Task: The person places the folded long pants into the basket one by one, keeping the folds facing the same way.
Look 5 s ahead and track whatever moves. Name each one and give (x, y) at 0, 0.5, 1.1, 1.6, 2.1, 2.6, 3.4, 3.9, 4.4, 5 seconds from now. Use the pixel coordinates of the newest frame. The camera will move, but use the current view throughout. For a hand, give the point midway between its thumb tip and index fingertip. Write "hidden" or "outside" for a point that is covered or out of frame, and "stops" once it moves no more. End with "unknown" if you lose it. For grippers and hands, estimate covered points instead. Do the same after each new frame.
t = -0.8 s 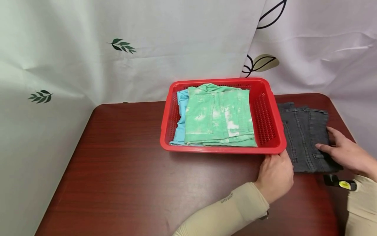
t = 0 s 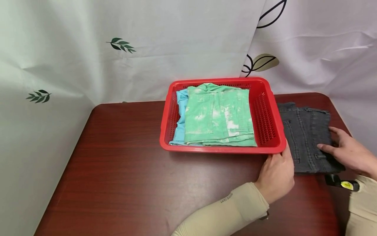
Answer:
folded dark gray jeans: (305, 138) (306, 139) (310, 139) (316, 140) (321, 140) (328, 139) (331, 132) (327, 129) (322, 126) (316, 123)
left hand: (288, 154) (293, 156) (301, 157) (308, 159) (311, 159) (315, 159) (313, 154) (306, 148) (305, 143) (300, 138)
right hand: (330, 134) (333, 135) (339, 135) (347, 135) (352, 135) (362, 133) (367, 132) (363, 130) (356, 128) (350, 124)

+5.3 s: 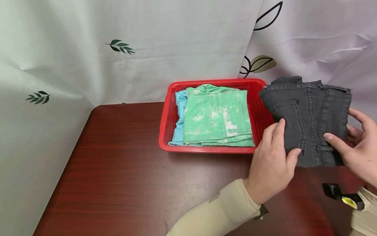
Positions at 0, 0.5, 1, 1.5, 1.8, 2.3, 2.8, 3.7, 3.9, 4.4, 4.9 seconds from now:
folded dark gray jeans: (309, 122) (307, 121) (302, 119) (301, 118) (299, 117) (290, 113) (277, 110) (262, 107) (260, 105) (250, 104) (243, 102)
left hand: (293, 135) (290, 133) (285, 130) (282, 128) (280, 126) (269, 120) (257, 116) (241, 112) (239, 111) (230, 108) (220, 106)
right hand: (342, 126) (338, 120) (333, 119) (330, 119) (328, 117) (319, 113) (304, 110) (287, 108) (285, 107) (275, 104) (267, 102)

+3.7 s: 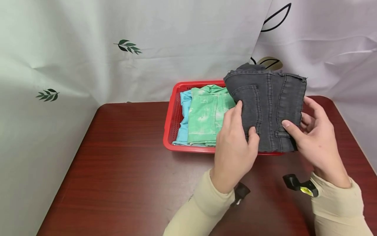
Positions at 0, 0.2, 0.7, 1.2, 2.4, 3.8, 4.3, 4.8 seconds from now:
folded dark gray jeans: (267, 109) (265, 107) (256, 105) (248, 104) (225, 104) (221, 112) stops
left hand: (246, 113) (244, 112) (235, 110) (225, 107) (196, 103) (197, 108) (197, 113) (196, 114)
right hand: (293, 110) (291, 109) (281, 106) (273, 104) (247, 100) (240, 106) (240, 109) (240, 109)

